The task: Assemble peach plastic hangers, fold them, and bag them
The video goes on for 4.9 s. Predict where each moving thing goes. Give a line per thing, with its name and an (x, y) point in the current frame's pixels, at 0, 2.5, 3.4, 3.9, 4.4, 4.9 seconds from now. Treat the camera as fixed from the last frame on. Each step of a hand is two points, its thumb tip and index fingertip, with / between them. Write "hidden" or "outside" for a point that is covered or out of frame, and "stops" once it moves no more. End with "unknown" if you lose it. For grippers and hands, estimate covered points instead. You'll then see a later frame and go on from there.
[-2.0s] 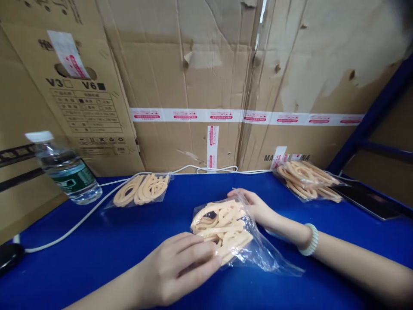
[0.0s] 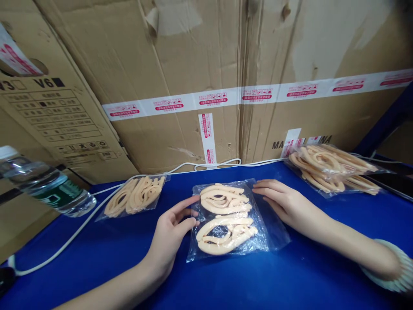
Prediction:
clear plastic bag: (232, 220) (132, 183) (138, 187) stops
left hand: (200, 219)/(199, 198) (103, 176)/(108, 170) (222, 219)/(232, 195) (217, 182)/(219, 165) (226, 176)/(226, 163) (214, 221)/(221, 193)
right hand: (266, 196)/(251, 193) (252, 213)/(242, 189) (245, 220)/(234, 192) (229, 181)/(224, 166) (230, 179)/(226, 163) (229, 208)/(233, 209)

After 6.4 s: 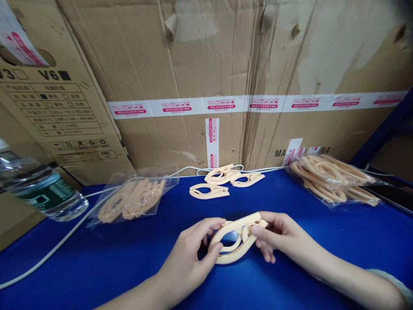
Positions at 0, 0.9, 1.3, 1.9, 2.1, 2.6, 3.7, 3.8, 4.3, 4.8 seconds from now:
peach folding hanger: (236, 239) (242, 241) (228, 249) (229, 242) (229, 251) (233, 302) outside outside (209, 271) (215, 257)
small peach hanger end clip: hidden hidden hidden hidden hidden hidden hidden hidden (281, 213) (264, 224)
left hand: (218, 242)/(227, 226) (235, 238)/(236, 224) (224, 233)/(227, 236) (207, 219)/(205, 236) (231, 253)/(223, 259) (253, 277)/(236, 265) (244, 271)/(238, 292) (244, 274)/(239, 294) (223, 227)/(231, 237) (210, 219)/(220, 216)
right hand: (248, 229)/(251, 237) (251, 237)/(256, 241) (246, 261)/(251, 255) (264, 230)/(261, 227) (262, 247)/(259, 232) (258, 267)/(257, 257) (269, 288)/(258, 291) (266, 289)/(263, 294) (270, 223)/(265, 220) (267, 222)/(257, 198)

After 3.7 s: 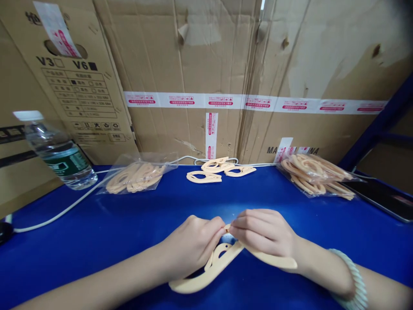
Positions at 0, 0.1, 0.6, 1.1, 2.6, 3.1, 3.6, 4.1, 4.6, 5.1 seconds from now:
peach folding hanger: (216, 258) (217, 259) (196, 229) (202, 222) (215, 227) (213, 222) (211, 223) (203, 217) stops
small peach hanger end clip: hidden hidden (258, 185) (247, 200) (249, 197) stops
curved peach hanger arm: hidden hidden hidden hidden hidden hidden hidden (261, 212) (243, 197) (246, 195)
left hand: (223, 229)/(217, 245) (223, 231)/(217, 246) (211, 198)/(217, 207) (201, 193)/(210, 192) (224, 212)/(218, 229) (218, 205)/(214, 222) (217, 205)/(215, 225) (205, 200)/(207, 218) (202, 199)/(206, 212) (202, 199)/(206, 213)
right hand: (240, 236)/(232, 241) (238, 238)/(237, 245) (251, 199)/(248, 197) (251, 202)/(245, 183) (233, 249)/(228, 250) (236, 231)/(235, 238) (238, 228)/(238, 241) (245, 227)/(242, 241) (249, 207)/(244, 214) (255, 203)/(244, 205)

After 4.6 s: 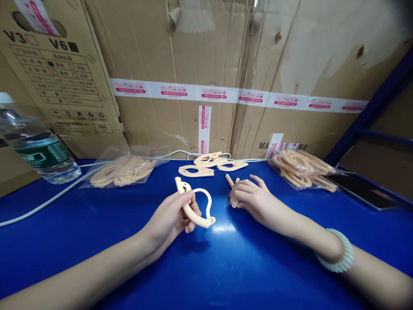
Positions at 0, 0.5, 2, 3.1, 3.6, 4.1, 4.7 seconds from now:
peach folding hanger: (193, 207) (193, 207) (202, 211) (208, 215) (207, 224) (207, 226) (199, 236)
left hand: (193, 192)/(196, 204) (193, 192)/(196, 204) (205, 199)/(211, 203) (208, 212)/(216, 209) (212, 221)/(202, 232) (215, 221)/(200, 233) (211, 214)/(206, 226)
right hand: (239, 199)/(234, 206) (245, 196)/(234, 197) (231, 230)/(216, 216) (224, 211)/(226, 224) (219, 221)/(222, 235) (221, 225)/(225, 240) (234, 214)/(230, 221)

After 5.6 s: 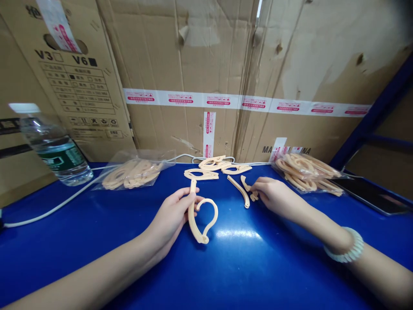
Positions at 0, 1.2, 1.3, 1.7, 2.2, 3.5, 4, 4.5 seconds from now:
peach folding hanger: (196, 217) (214, 215) (210, 213) (210, 222) (202, 214) (211, 192) (209, 187) (212, 186)
peach hanger hook: hidden hidden hidden hidden (241, 221) (229, 193) stops
left hand: (196, 190)/(202, 190) (210, 214)/(223, 197) (219, 227)/(231, 217) (216, 231)/(222, 241) (214, 236)/(224, 253) (217, 231)/(220, 213) (217, 229)/(217, 206) (217, 231)/(220, 202)
right hand: (260, 190)/(248, 193) (235, 226)/(232, 229) (234, 228)/(232, 232) (228, 241)/(229, 240) (229, 234)/(231, 239) (252, 200)/(243, 192) (256, 196)/(249, 198) (250, 198)/(241, 194)

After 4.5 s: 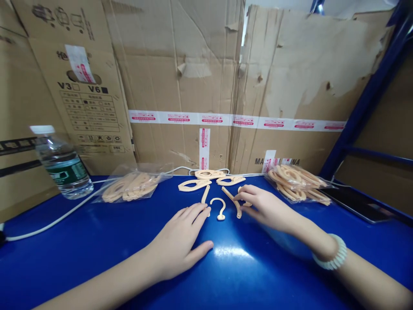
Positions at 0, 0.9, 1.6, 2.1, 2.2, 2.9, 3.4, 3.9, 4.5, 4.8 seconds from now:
peach folding hanger: (194, 185) (194, 185) (194, 185) (198, 184) (198, 184) (198, 181) (212, 211) (207, 210) (211, 211) (212, 210)
small peach hanger end clip: (240, 194) (242, 194) (250, 189) stops
small peach hanger end clip: (246, 202) (248, 201) (255, 189) (255, 195) (255, 195) (255, 191) stops
left hand: (210, 241)/(213, 212) (209, 241)/(216, 211) (202, 224)/(206, 208) (197, 190)/(199, 182) (198, 190)/(200, 182) (197, 185)/(199, 178) (212, 214)/(214, 205) (220, 226)/(214, 206) (204, 206)/(206, 206) (196, 200)/(198, 200)
right hand: (241, 208)/(233, 205) (249, 207)/(240, 202) (256, 199)/(253, 198) (247, 198)/(246, 200) (247, 198)/(245, 201) (242, 215)/(232, 215) (241, 212)/(236, 218) (223, 217)/(218, 213) (229, 205)/(238, 214) (239, 191)/(245, 199)

